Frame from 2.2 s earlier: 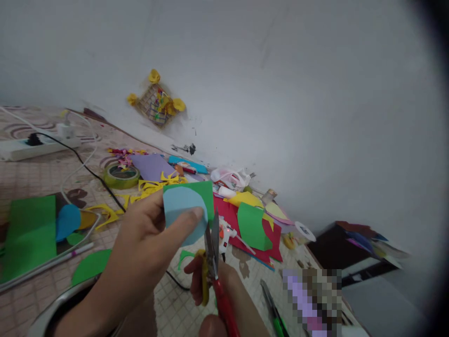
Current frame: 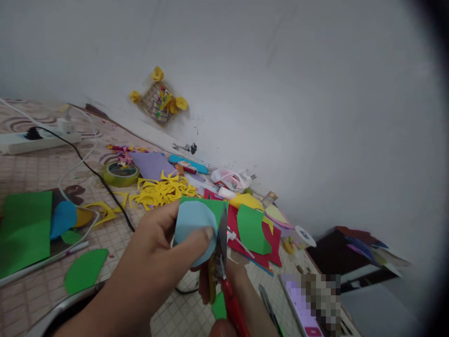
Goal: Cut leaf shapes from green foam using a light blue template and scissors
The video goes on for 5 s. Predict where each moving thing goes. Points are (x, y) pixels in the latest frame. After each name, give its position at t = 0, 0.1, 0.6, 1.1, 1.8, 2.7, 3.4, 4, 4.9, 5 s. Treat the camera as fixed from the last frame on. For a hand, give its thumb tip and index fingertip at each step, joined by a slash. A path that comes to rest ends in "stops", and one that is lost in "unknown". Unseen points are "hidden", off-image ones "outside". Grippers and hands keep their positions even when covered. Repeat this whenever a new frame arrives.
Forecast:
red and yellow scissors: (222, 271) (223, 272) (223, 272) (223, 273) (223, 274) (239, 298) (225, 292) (212, 286) (223, 273) (222, 272)
light blue template: (196, 229) (195, 229) (196, 229) (196, 229) (195, 230) (186, 215) (216, 245) (177, 209) (193, 232) (193, 231)
green foam leaf piece: (213, 209) (212, 208) (213, 208) (213, 208) (213, 208) (209, 199) (234, 260) (202, 199) (215, 217) (215, 217)
left hand: (221, 233)/(204, 250) (223, 236)/(206, 249) (224, 239)/(209, 246) (218, 231)/(208, 248) (217, 233)/(204, 247) (203, 217)/(195, 226) (240, 245)/(229, 265) (202, 206)/(191, 212) (216, 230)/(206, 255) (216, 231)/(205, 254)
right hand: (185, 333)/(193, 273) (194, 331)/(193, 275) outside/(194, 279) (222, 307)/(191, 292) outside/(193, 301) (228, 327)/(217, 322) unknown

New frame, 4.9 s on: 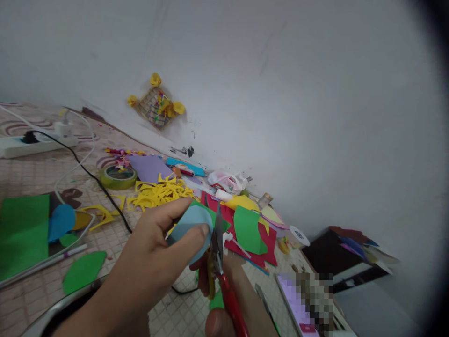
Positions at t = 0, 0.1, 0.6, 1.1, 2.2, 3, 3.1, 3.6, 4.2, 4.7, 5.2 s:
red and yellow scissors: (219, 268) (219, 267) (218, 267) (219, 267) (220, 263) (291, 242) (287, 227) (264, 222) (214, 286) (219, 271) (219, 270)
light blue template: (192, 229) (191, 229) (192, 228) (191, 229) (190, 227) (204, 239) (208, 251) (209, 247) (180, 216) (196, 232) (195, 231)
green foam leaf piece: (212, 216) (211, 216) (211, 215) (209, 213) (204, 208) (225, 237) (230, 251) (224, 265) (201, 211) (211, 218) (210, 217)
left hand: (212, 228)/(204, 250) (213, 229)/(202, 250) (210, 219)/(204, 241) (206, 223)/(196, 245) (211, 220)/(197, 241) (223, 238)/(214, 250) (226, 249)/(214, 265) (228, 240)/(222, 259) (197, 204)/(185, 221) (210, 224)/(204, 247) (211, 223)/(205, 243)
right hand: outside/(196, 269) outside/(195, 267) (205, 325)/(196, 270) (213, 315)/(197, 277) (210, 313)/(202, 283) (255, 260)/(254, 252) (239, 250)/(248, 239) (222, 238)/(233, 234) outside/(192, 294) (209, 326)/(196, 277) (211, 323)/(197, 275)

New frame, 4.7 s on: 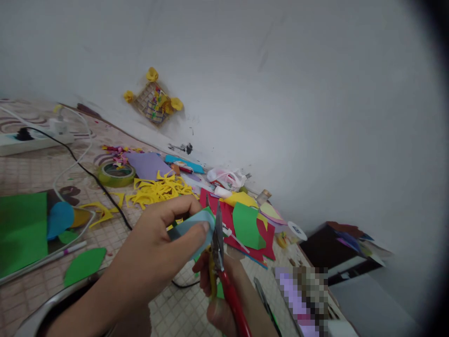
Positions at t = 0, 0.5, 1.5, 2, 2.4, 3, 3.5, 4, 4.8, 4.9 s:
red and yellow scissors: (218, 265) (218, 264) (220, 260) (228, 261) (229, 260) stops
light blue template: (194, 227) (193, 227) (192, 228) (196, 237) stops
left hand: (208, 220)/(203, 242) (209, 218)/(203, 238) (206, 218)/(201, 239) (214, 227)/(200, 244) stops
right hand: (209, 317)/(196, 271) (210, 313)/(196, 269) (211, 299)/(204, 284) (232, 327)/(212, 272) (232, 321)/(215, 273) outside/(215, 273) unknown

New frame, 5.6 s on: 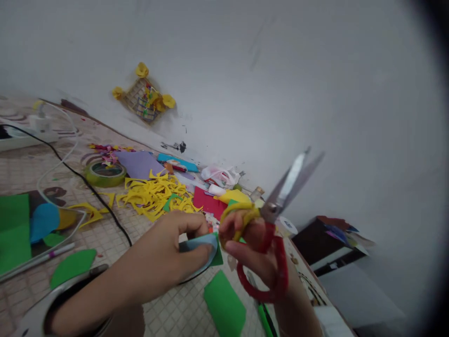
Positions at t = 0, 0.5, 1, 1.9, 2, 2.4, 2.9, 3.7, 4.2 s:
red and yellow scissors: (268, 217) (233, 244) (196, 271) (209, 249) (210, 249) (212, 250) (215, 255) stops
light blue template: (199, 247) (199, 228) (162, 195) (183, 220) stops
green foam leaf piece: (217, 256) (215, 251) (176, 218) hidden hidden hidden hidden (196, 245) (193, 250)
left hand: (212, 243)/(198, 259) (220, 230)/(211, 238) (186, 190)/(176, 199) (204, 216)/(193, 230) (204, 216)/(191, 230) (203, 218)/(191, 229) (203, 221)/(192, 232) (203, 226)/(193, 232) (204, 225)/(191, 234)

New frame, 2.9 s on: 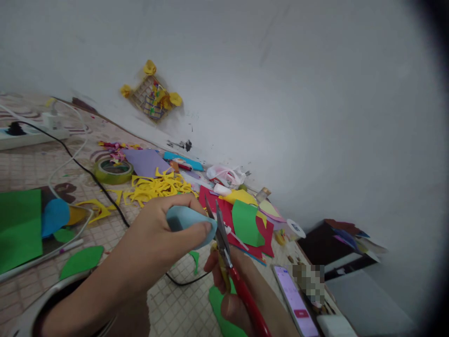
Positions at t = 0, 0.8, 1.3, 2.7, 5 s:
red and yellow scissors: (227, 262) (228, 264) (227, 262) (189, 271) (177, 314)
light blue template: (192, 222) (192, 222) (192, 223) (162, 277) hidden
left hand: (212, 223)/(201, 234) (212, 228)/(201, 234) (214, 228)/(199, 236) (116, 259)/(86, 279) (216, 326)/(237, 313)
right hand: (225, 308)/(207, 271) (229, 317)/(210, 280) (227, 305)/(216, 291) (162, 278)/(176, 274) (230, 317)/(233, 295)

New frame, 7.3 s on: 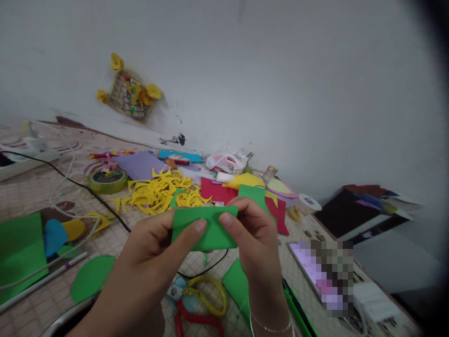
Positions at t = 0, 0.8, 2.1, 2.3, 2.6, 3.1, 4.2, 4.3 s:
green foam rectangle: (205, 228) (207, 235) (208, 237) (206, 236) (198, 226) (193, 239) (197, 227) (197, 219)
left hand: (214, 224)/(216, 230) (216, 232)/(217, 225) (221, 232)/(220, 230) (218, 229)/(218, 230) (201, 219)/(192, 227) (201, 226)/(183, 249) (218, 234)/(210, 225) (222, 234)/(214, 217)
right hand: (215, 216)/(226, 221) (219, 220)/(230, 226) (219, 222)/(230, 227) (220, 222)/(233, 228) (215, 221)/(227, 232) (205, 232)/(214, 236) (211, 224)/(220, 232) (213, 221)/(219, 229)

